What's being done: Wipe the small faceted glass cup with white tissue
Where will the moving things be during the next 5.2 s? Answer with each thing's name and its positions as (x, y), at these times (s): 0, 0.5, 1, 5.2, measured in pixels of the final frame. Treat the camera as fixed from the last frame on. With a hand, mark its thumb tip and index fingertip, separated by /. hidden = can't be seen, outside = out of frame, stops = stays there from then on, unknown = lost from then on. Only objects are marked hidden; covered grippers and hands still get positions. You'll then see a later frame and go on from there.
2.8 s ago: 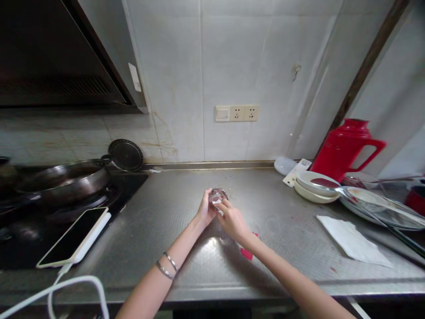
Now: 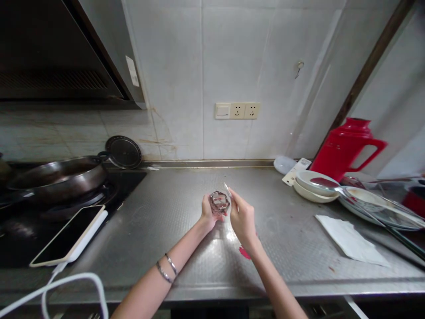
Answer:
small folded white tissue: (227, 189) (212, 196) (222, 214) (213, 206)
right hand: (232, 202)/(223, 191) (220, 210)/(207, 198) (236, 223)/(220, 218) (223, 223)/(206, 207)

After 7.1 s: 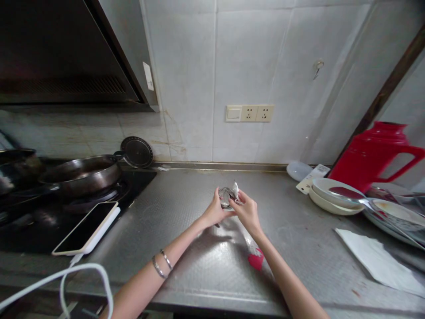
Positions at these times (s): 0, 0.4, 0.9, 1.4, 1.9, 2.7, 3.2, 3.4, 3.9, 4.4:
small faceted glass cup: (226, 198) (220, 200) (227, 208) (220, 201) (222, 203) (221, 199) (221, 200) (221, 199) (222, 199) (226, 204)
small folded white tissue: (236, 191) (229, 192) (229, 195) stops
left hand: (235, 215)/(219, 187) (230, 210)/(218, 192) (232, 224)/(227, 196) (227, 214)/(221, 193) (230, 215)/(224, 194) (230, 212)/(221, 193) (232, 212)/(223, 195) (230, 209)/(221, 193) (232, 207)/(225, 196) (236, 215)/(228, 201)
right hand: (230, 200)/(230, 192) (223, 202)/(224, 197) (231, 198)/(225, 194) (232, 201)/(224, 195) (229, 204)/(221, 200) (232, 202)/(224, 198) (227, 207)/(217, 201) (229, 203)/(222, 201) (231, 201)/(224, 195) (232, 199)/(225, 194)

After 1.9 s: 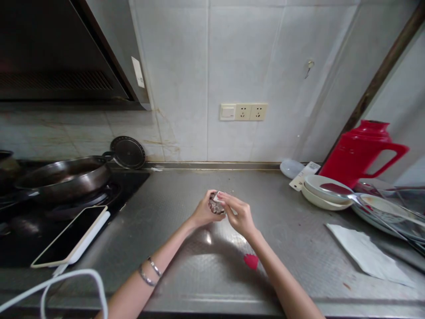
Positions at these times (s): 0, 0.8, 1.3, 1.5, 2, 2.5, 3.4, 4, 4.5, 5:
small folded white tissue: (218, 198) (221, 197) (219, 197) (218, 197) (221, 195) (221, 196) (228, 191) (223, 189) (223, 191) (223, 195)
right hand: (224, 204)/(215, 200) (226, 202)/(218, 199) (221, 207)/(212, 202) (224, 203)/(217, 201) (226, 201)/(219, 195) (226, 199)/(219, 195) (234, 192)/(226, 190) (218, 209)/(221, 186) (227, 194)/(220, 191) (228, 199)/(220, 196)

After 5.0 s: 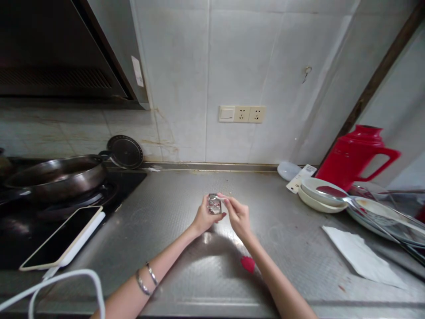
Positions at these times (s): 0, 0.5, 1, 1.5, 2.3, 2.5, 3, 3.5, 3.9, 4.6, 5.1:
small faceted glass cup: (214, 204) (216, 205) (220, 212) (219, 206) (213, 200) (216, 205) (214, 201) (215, 202) (217, 204) (217, 202) (219, 208)
small folded white tissue: (221, 197) (222, 196) (219, 199) (229, 192) (214, 203) (219, 197) (216, 204) (220, 199) (226, 193) (224, 192) (228, 195)
left hand: (226, 213)/(217, 200) (227, 216)/(218, 200) (226, 224)/(222, 203) (227, 220)/(218, 197) (223, 209)/(216, 199) (226, 215)/(219, 200) (220, 210)/(216, 201) (225, 208)/(220, 201) (228, 212)/(221, 203) (226, 226)/(214, 185) (227, 223)/(218, 195)
right hand: (226, 201)/(218, 197) (225, 201)/(218, 196) (226, 201)/(217, 197) (232, 196)/(226, 195) (222, 210)/(212, 203) (224, 208)/(214, 199) (216, 214)/(205, 212) (223, 206)/(216, 202) (231, 195)/(225, 193) (217, 207)/(219, 191) (231, 192)/(227, 199)

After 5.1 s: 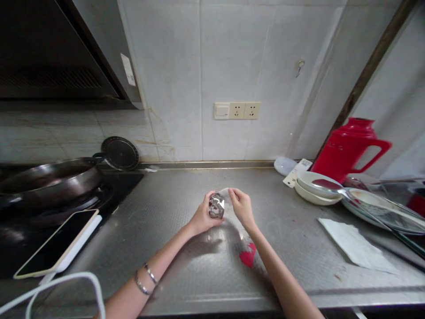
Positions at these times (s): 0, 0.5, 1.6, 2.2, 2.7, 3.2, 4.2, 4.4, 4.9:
small folded white tissue: (224, 192) (215, 195) (212, 197) (224, 188) (221, 195) (214, 198) (210, 202) (209, 205) (215, 198)
left hand: (224, 221)/(215, 193) (223, 219)/(215, 194) (223, 213)/(211, 190) (225, 215)/(214, 193) (223, 208)/(214, 197) (226, 216)/(219, 203) (218, 209)/(215, 204) (215, 208)/(212, 201) (218, 208)/(213, 201)
right hand: (228, 190)/(225, 196) (221, 201)/(212, 196) (218, 206)/(206, 200) (228, 193)/(222, 189) (226, 196)/(220, 195) (219, 202)/(211, 198) (214, 211)/(203, 207) (213, 213)/(202, 210) (218, 209)/(206, 203)

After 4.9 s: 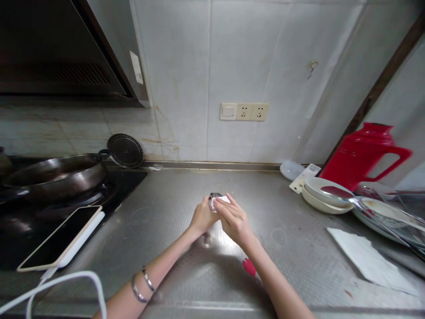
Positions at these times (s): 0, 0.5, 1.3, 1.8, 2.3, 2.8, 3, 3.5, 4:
small folded white tissue: (219, 201) (224, 196) (229, 198) (222, 193) (223, 193) (224, 194) (220, 193) (224, 193) (218, 199)
left hand: (221, 211)/(216, 203) (227, 210)/(220, 202) (231, 219)/(220, 202) (230, 215)/(218, 200) (228, 221)/(214, 192) (221, 221)/(217, 189) (220, 219)/(216, 193) (222, 225)/(218, 197) (223, 221)/(217, 197)
right hand: (222, 212)/(210, 205) (229, 204)/(221, 198) (235, 194)/(230, 195) (223, 199)/(218, 195) (218, 201)/(216, 191) (220, 196)/(217, 195) (222, 195)/(215, 196) (226, 195)/(221, 194) (223, 207)/(214, 199)

